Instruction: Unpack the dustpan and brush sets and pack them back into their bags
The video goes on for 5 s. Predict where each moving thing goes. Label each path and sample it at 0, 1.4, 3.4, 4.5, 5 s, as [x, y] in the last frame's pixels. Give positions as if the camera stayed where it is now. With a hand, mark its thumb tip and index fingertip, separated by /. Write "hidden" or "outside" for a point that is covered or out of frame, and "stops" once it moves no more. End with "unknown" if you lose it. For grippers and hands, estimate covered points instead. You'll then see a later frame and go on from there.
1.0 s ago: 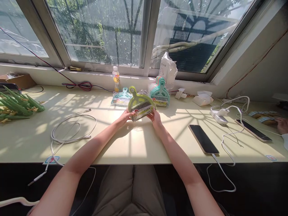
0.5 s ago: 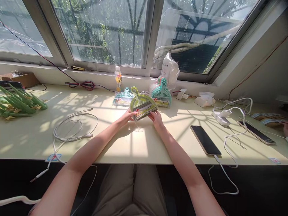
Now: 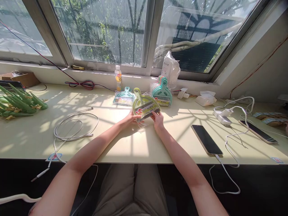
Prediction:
lime green dustpan and brush set in bag: [145, 106] [140, 110] [141, 106] [126, 96] [125, 96]
left hand: [143, 116]/[143, 111] [133, 110]/[134, 109] [131, 109]/[130, 105] [124, 103]/[126, 103] [124, 104]/[127, 103]
right hand: [152, 112]/[154, 111] [153, 109]/[151, 111] [146, 114]/[152, 106] [132, 102]/[136, 96] [169, 102]/[172, 102]

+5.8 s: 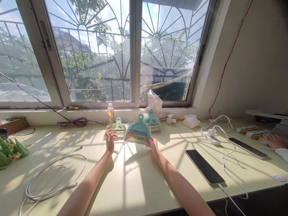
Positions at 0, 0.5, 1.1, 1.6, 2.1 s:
teal dustpan: [138, 131] [129, 141] [131, 138] [134, 141] [133, 137]
small teal brush: [138, 133] [129, 142] [131, 138] [134, 141] [133, 137]
clear plastic bag with printed label: [137, 138] [130, 148] [133, 144] [135, 149] [134, 144]
right hand: [146, 135]/[147, 139] [141, 144]/[139, 139] [145, 138]/[144, 144] [138, 150]/[135, 151] [138, 144]/[140, 148]

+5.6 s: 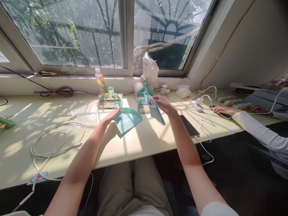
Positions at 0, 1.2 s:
small teal brush: [154, 109] [141, 130]
right hand: [145, 102]/[149, 107] [137, 122]/[139, 122]

